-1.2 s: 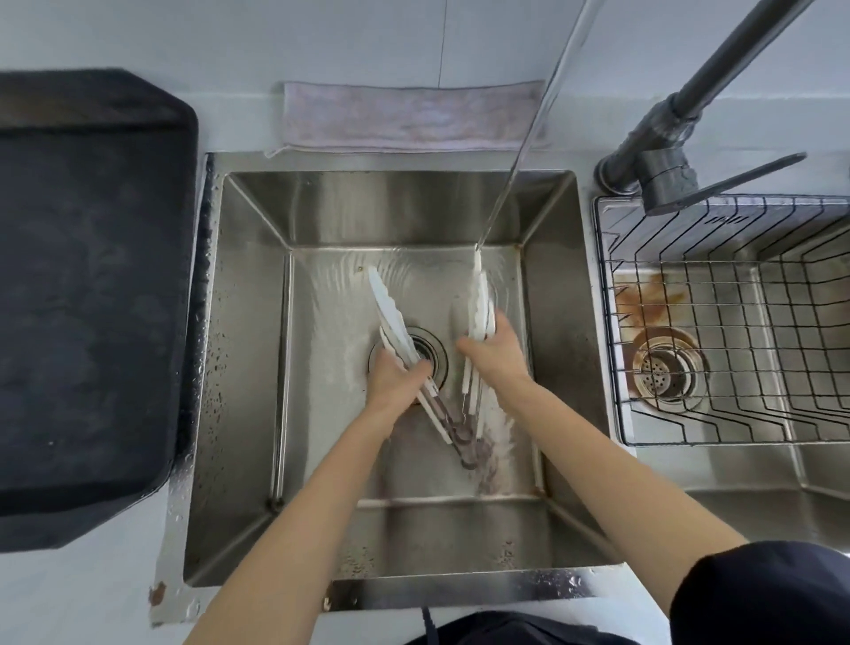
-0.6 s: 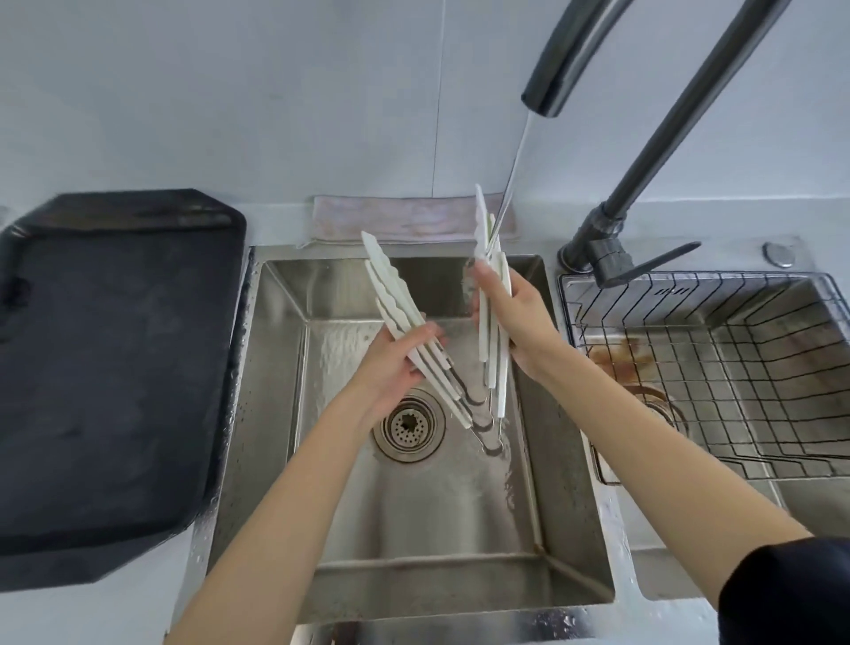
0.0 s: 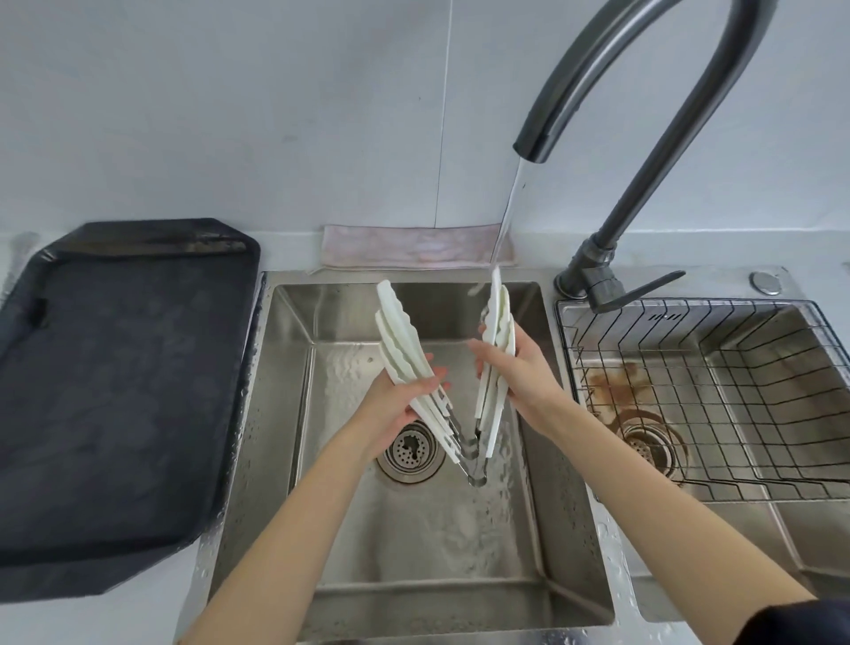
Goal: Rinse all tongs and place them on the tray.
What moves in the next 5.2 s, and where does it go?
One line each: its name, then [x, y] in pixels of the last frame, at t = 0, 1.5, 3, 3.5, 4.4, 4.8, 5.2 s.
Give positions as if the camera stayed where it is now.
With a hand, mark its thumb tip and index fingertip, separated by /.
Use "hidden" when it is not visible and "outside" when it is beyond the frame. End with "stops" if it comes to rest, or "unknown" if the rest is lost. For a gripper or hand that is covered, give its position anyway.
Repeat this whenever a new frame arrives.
bunch of white tongs: [458, 372] [516, 360] [461, 356] [478, 359] [476, 359] [458, 375] [383, 366]
left hand: [441, 378]/[437, 354] [497, 312]/[491, 294] [438, 331]/[435, 319] [450, 335]/[450, 325] [449, 340]/[445, 328] [439, 362]/[426, 334] [347, 336]/[346, 329]
right hand: [467, 343]/[475, 336] [542, 326]/[552, 329] [574, 298]/[561, 302] [663, 267]/[646, 273] [520, 324]/[511, 327] [473, 375]/[483, 363] [396, 353]/[399, 363]

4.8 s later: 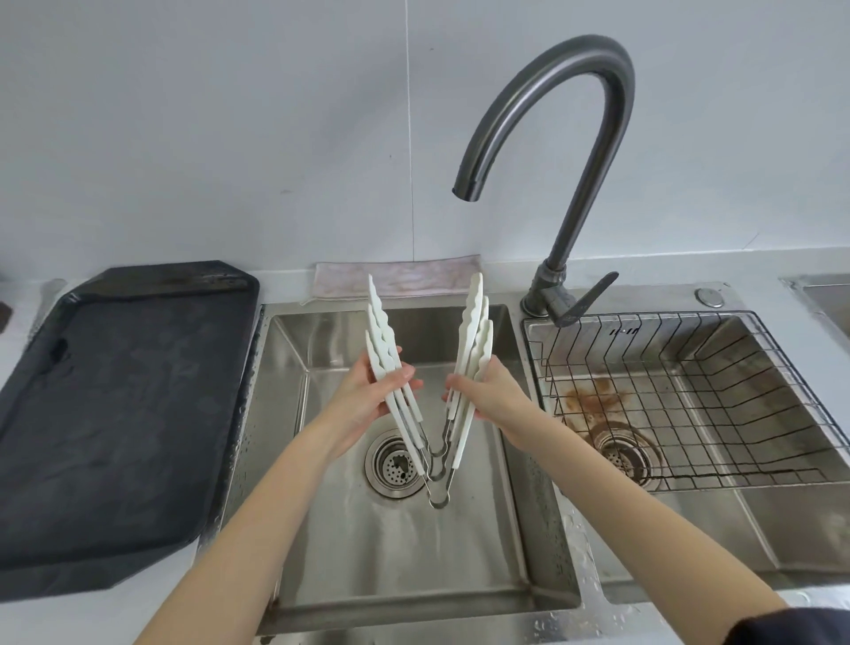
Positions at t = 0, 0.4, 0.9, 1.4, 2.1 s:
bunch of white tongs: [430, 382] [364, 375] [199, 370] [186, 368] [187, 362]
left hand: [411, 369]/[401, 347] [332, 350]/[332, 345] [167, 338]/[170, 330] [154, 342]/[164, 344] [171, 353]/[135, 326]
right hand: [443, 380]/[455, 373] [375, 363]/[377, 372] [217, 351]/[230, 355] [198, 341]/[212, 351] [205, 356]/[219, 312]

